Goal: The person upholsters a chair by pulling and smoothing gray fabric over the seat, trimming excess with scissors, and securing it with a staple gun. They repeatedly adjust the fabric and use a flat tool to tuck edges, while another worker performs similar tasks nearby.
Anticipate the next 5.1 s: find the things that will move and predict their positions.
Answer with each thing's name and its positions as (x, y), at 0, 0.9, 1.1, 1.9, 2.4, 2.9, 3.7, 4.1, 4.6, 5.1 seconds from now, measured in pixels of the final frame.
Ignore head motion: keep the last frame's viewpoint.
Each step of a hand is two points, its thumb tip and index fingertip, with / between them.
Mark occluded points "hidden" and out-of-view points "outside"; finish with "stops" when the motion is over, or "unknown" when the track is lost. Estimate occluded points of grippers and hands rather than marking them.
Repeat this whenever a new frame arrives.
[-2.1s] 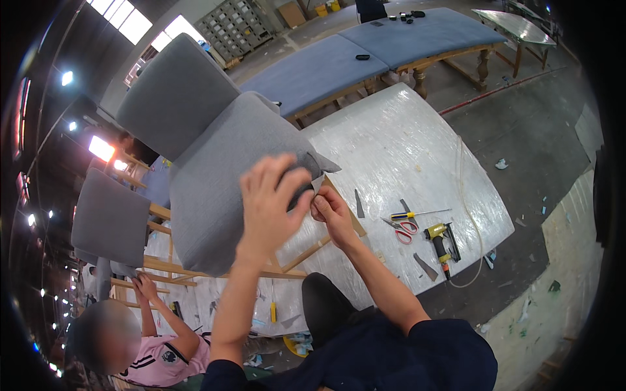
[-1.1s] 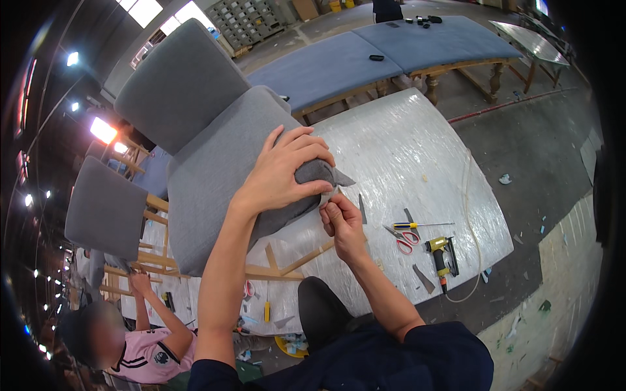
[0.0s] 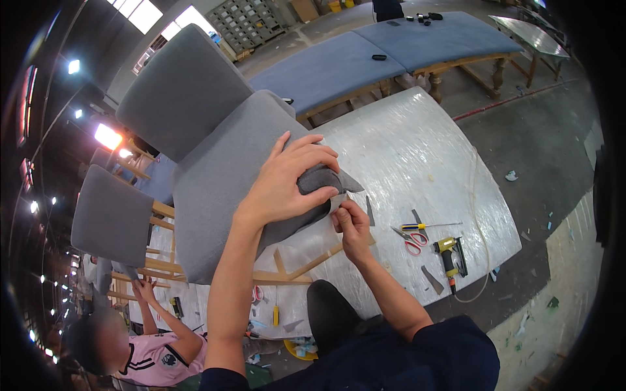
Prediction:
gray upholstered wooden chair: (235, 171) (234, 188) (245, 188) (245, 186) (256, 181) (256, 181) (247, 178) (241, 173) (237, 172) (239, 168)
thin metal needle tool: hidden (369, 239) (401, 237) (385, 217) hidden hidden hidden hidden hidden hidden
left hand: (332, 192)/(330, 173) (334, 174)/(331, 165) (329, 175)/(331, 164) (329, 207)/(323, 203) (325, 207)/(320, 204) (327, 207)/(323, 203) (338, 217)/(338, 212) (338, 220)/(341, 195) (332, 198)/(335, 169) (329, 195)/(330, 172)
right hand: (339, 208)/(330, 209) (361, 247)/(355, 251) (395, 238)/(390, 236) (352, 215)/(354, 202) (332, 215)/(336, 200) (351, 233)/(343, 233) (338, 219)/(331, 222) (337, 210)/(329, 211) stops

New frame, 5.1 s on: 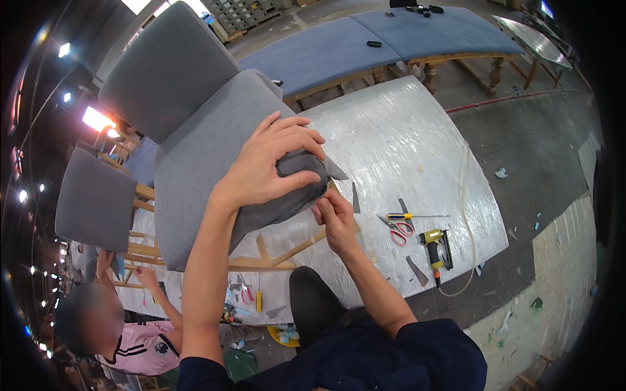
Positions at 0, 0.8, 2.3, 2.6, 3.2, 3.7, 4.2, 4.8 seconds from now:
gray upholstered wooden chair: (220, 152) (217, 155) (194, 237) (202, 233) (196, 213) (207, 202) (210, 197) (192, 218)
left hand: (313, 183)/(316, 158) (317, 182)/(324, 156) (242, 271)/(233, 268) (249, 271)/(249, 270) (257, 268)/(259, 265) (219, 280)/(218, 268) (219, 279)/(220, 226) (224, 211)/(222, 179)
right hand: (320, 199)/(312, 203) (323, 207)/(316, 211) (300, 216)/(290, 232) (271, 204)/(265, 217) (273, 200)/(273, 213) (276, 196)/(275, 210) (274, 205)/(276, 217) (272, 204)/(276, 218)

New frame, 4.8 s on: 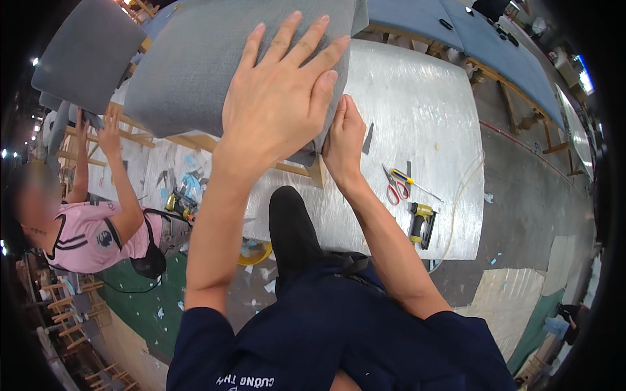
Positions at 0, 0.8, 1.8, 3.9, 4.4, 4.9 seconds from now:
gray upholstered wooden chair: (240, 64) (255, 55) (262, 67) (262, 89) (253, 73) (244, 70)
small flat tan tucking tool: hidden hidden hidden (361, 204) (368, 145) (339, 149)
left hand: (326, 64)/(337, 31) (289, 148)/(294, 144) (327, 155)/(332, 157) (297, 183)/(283, 152) (331, 151)/(278, 124) (328, 146)/(249, 134)
right hand: (341, 95)/(330, 114) (342, 92)/(330, 105) (354, 98)/(343, 108) (359, 206)/(366, 207) (360, 151)/(361, 148) (335, 161)/(350, 169)

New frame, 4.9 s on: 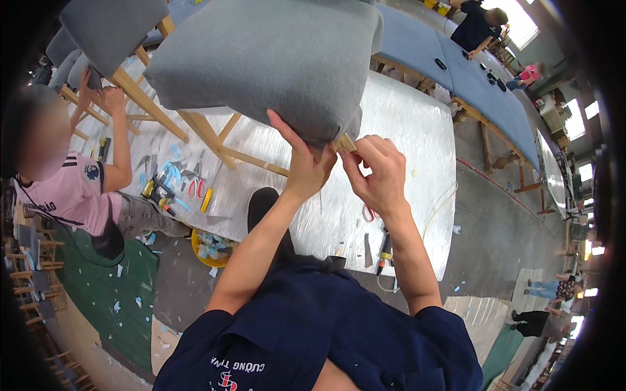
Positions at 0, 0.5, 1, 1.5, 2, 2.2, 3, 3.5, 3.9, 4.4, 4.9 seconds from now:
gray upholstered wooden chair: (274, 61) (273, 56) (287, 45) (284, 32) (274, 47) (282, 50) (279, 50) (291, 51) (299, 55) (281, 55) (285, 48)
yellow pneumatic staple gun: (387, 246) (387, 246) (387, 246) (387, 246) (387, 246) (387, 246) (387, 246) (387, 246) (387, 246) (387, 223) (392, 162)
small flat tan tucking tool: (345, 144) (343, 141) (350, 193) hidden hidden hidden (356, 202) stops
left hand: (331, 144)/(264, 118) (333, 143)/(263, 117) (329, 147)/(266, 121) (329, 142)/(257, 117) (292, 152)/(246, 126) (208, 116)/(212, 65) (310, 167)/(259, 136) (332, 140)/(250, 105) (323, 142)/(263, 108) (331, 141)/(261, 111) (323, 141)/(265, 109)
right hand: (342, 152)/(355, 160) (340, 149)/(354, 157) (348, 191)/(352, 196) (366, 118)/(344, 119) (357, 100)/(335, 100) (356, 101)/(334, 101) (355, 107)/(336, 107) (355, 99)/(334, 105) (368, 202)/(376, 200) (381, 224)/(390, 223) (360, 179)/(360, 157)

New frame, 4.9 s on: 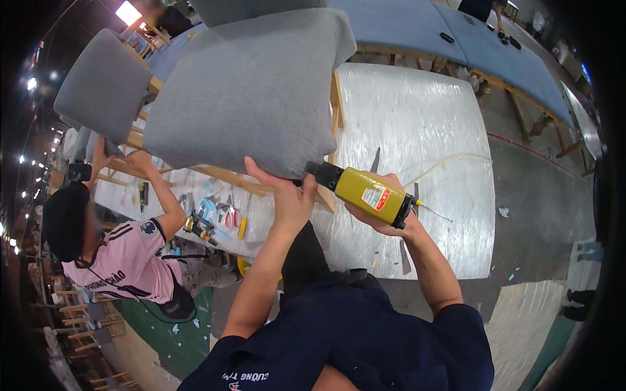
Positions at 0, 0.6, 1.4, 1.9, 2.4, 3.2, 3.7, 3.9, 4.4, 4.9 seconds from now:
gray upholstered wooden chair: (249, 93) (244, 96) (257, 97) (237, 96) (235, 93) (240, 68) (221, 80) (234, 71) (248, 57) (242, 64)
yellow pneumatic staple gun: (367, 194) (349, 215) (302, 233) (382, 222) (435, 243) stops
left hand: (311, 174)/(243, 162) (319, 169)/(261, 152) (309, 156)/(317, 152) (301, 203)/(268, 175) (204, 199)/(178, 185) (226, 137)/(202, 116) (246, 143)/(209, 120) (244, 147)/(211, 120) (245, 144)/(206, 124) (249, 143)/(209, 123)
right hand: (348, 210)/(345, 187) (331, 233)/(331, 204) (266, 236)/(291, 216) (368, 236)/(384, 218) (353, 57)/(327, 66) (284, 143)/(294, 146) (143, 137)/(134, 108) (219, 91)/(217, 63) (100, 187)/(84, 153) (338, 42)/(343, 16)

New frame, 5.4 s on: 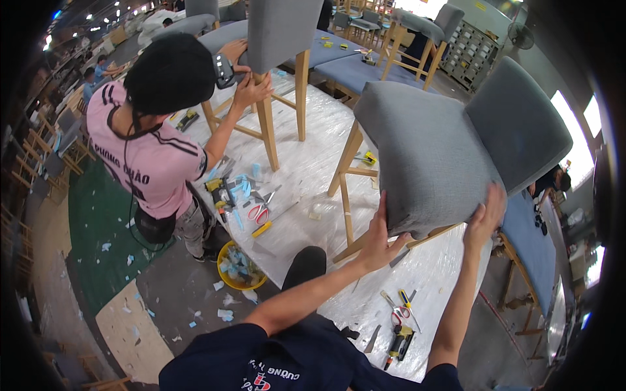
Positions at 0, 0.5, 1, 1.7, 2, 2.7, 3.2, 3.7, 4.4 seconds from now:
gray upholstered wooden chair: (430, 152) (441, 160) (447, 186) (462, 194) (462, 191) (457, 202) (462, 204) (453, 198) (442, 202)
red and white scissors: (397, 310) (397, 310) (397, 310) (397, 310) (406, 310) (402, 295) (395, 292) (409, 289) (415, 285)
left hand: (405, 236)/(377, 195) (388, 226)/(386, 214) (405, 231)/(434, 201) (413, 259)/(440, 243) (415, 240)/(430, 243) (435, 232)/(428, 232) (424, 252)/(428, 247) (399, 267)/(416, 266) (401, 264)/(413, 261)
right hand: (481, 200)/(490, 185) (490, 198)/(491, 201) (425, 256)/(417, 245) (436, 256)/(422, 249) (398, 292)/(401, 292) (395, 301)/(402, 296) (385, 298)/(385, 286) (403, 298)/(395, 267) (408, 289)/(401, 265)

